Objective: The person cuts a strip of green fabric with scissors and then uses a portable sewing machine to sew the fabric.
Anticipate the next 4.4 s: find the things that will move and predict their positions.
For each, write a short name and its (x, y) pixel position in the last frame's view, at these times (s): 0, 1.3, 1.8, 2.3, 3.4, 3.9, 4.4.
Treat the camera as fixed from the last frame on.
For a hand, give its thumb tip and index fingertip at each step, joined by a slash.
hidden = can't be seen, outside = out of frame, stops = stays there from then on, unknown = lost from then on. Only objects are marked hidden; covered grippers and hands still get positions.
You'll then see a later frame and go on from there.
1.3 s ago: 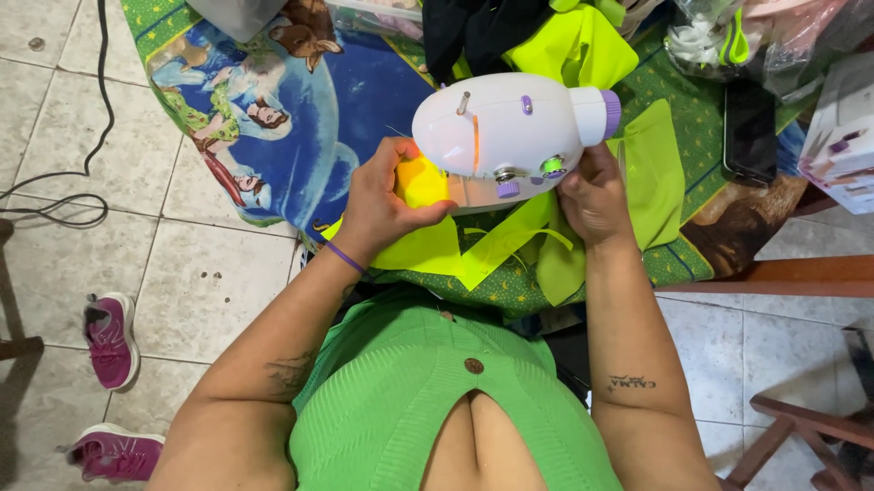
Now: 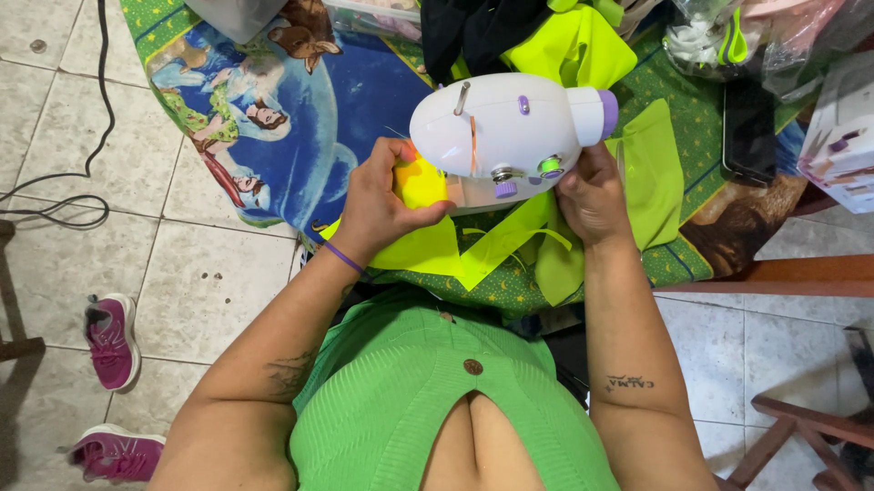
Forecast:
neon yellow-green fabric piece: (423, 225) (422, 221) (421, 218) (423, 214) (415, 195) stops
left hand: (446, 202)/(408, 156) (453, 194)/(421, 149) (452, 184)/(418, 143) (454, 199)/(416, 143) (439, 243)/(437, 202) stops
right hand: (563, 180)/(569, 115) (557, 182)/(566, 117) (556, 180)/(564, 117) (577, 186)/(573, 115) (448, 232)/(453, 238) (471, 216)/(478, 205) (477, 197)/(477, 196)

